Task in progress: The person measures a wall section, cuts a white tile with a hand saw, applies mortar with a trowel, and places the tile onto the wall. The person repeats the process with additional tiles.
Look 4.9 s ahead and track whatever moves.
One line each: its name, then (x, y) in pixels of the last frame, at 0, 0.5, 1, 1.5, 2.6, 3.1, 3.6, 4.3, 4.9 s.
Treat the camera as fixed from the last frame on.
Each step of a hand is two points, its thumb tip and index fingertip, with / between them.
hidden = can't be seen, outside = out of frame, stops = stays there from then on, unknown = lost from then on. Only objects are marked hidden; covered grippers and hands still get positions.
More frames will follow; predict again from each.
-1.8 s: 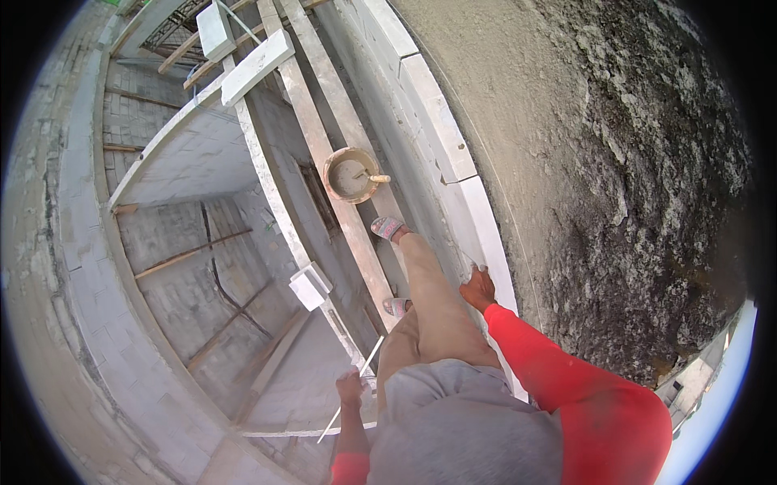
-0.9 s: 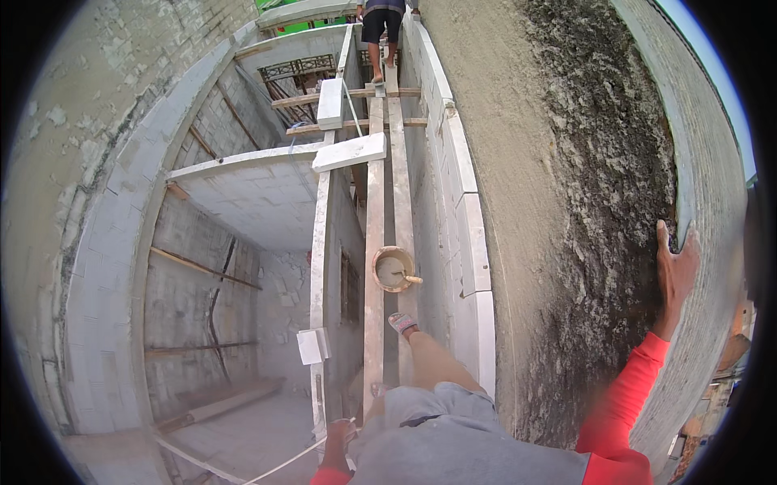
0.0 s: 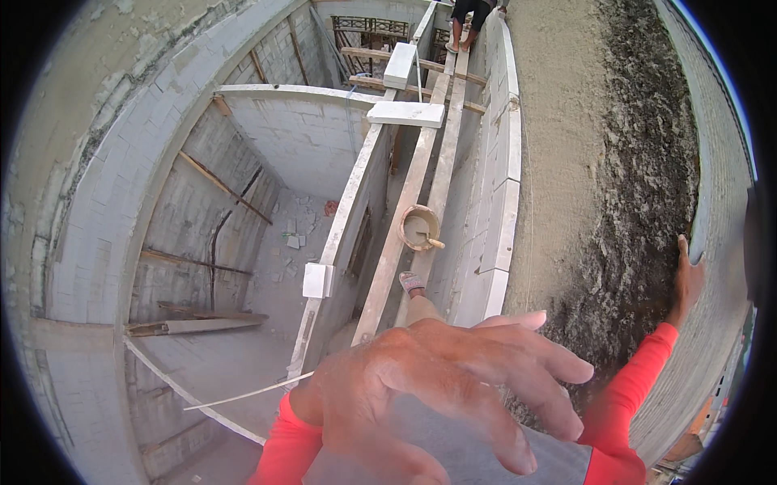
left hand: outside/(522, 464) outside (372, 326)/(362, 324) (472, 198)/(463, 191) (716, 199)/(703, 180) (710, 206)/(707, 195) (703, 187)/(702, 175) (708, 238)/(706, 234) (695, 214)/(690, 197)
right hand: (684, 238)/(707, 252) (683, 240)/(705, 255) (679, 246)/(704, 253) (679, 257)/(706, 252) (673, 255)/(703, 253) (667, 361)/(666, 377) (617, 415)/(612, 429) (582, 447)/(580, 456) (584, 440)/(585, 453)

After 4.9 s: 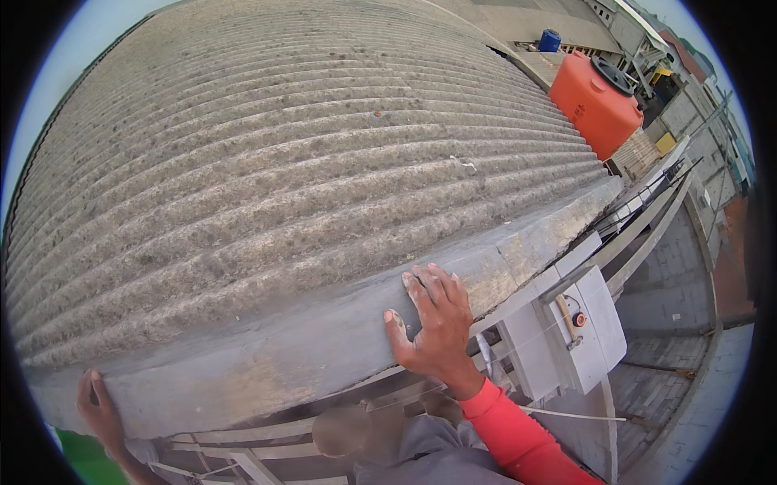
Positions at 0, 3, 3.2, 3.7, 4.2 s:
mortar bucket with trowel: (340, 432) (340, 432) (340, 432) (339, 435) (326, 447)
left hand: (93, 376)/(91, 374) (126, 480)/(117, 469) (267, 483)/(267, 481) (353, 448)/(358, 450) (333, 449)/(336, 451)
right hand: (393, 314)/(411, 277) (389, 233)/(397, 214) (363, 212)/(376, 194) (274, 222)/(284, 204) (350, 192)/(362, 179)

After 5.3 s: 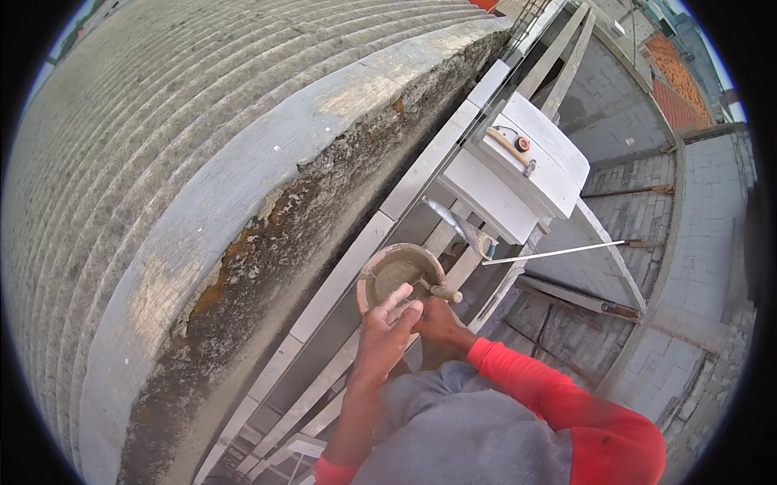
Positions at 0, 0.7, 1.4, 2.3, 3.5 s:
mortar bucket with trowel: (401, 281) (536, 327) (548, 341) (556, 248) (554, 143)
left hand: (414, 304)/(406, 291) (338, 128)/(300, 88) (364, 117)/(317, 70) (369, 117)/(322, 70) (316, 104)/(275, 106)
right hand: (409, 321)/(415, 316) (552, 338)/(546, 338) (577, 348)/(570, 346) (594, 250)/(588, 254) (572, 135)/(570, 138)

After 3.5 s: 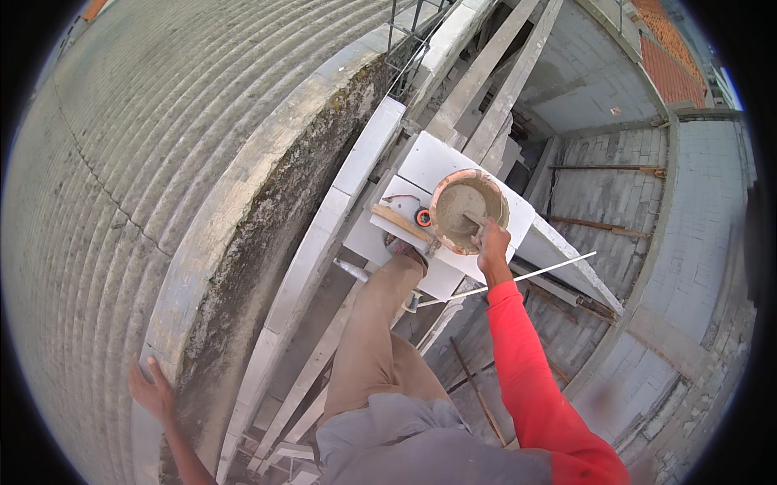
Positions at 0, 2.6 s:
mortar bucket with trowel: (469, 211) (398, 177)
left hand: (149, 360)/(133, 356) (204, 278)/(184, 273)
right hand: (486, 218)/(482, 222) (264, 221)/(222, 189)

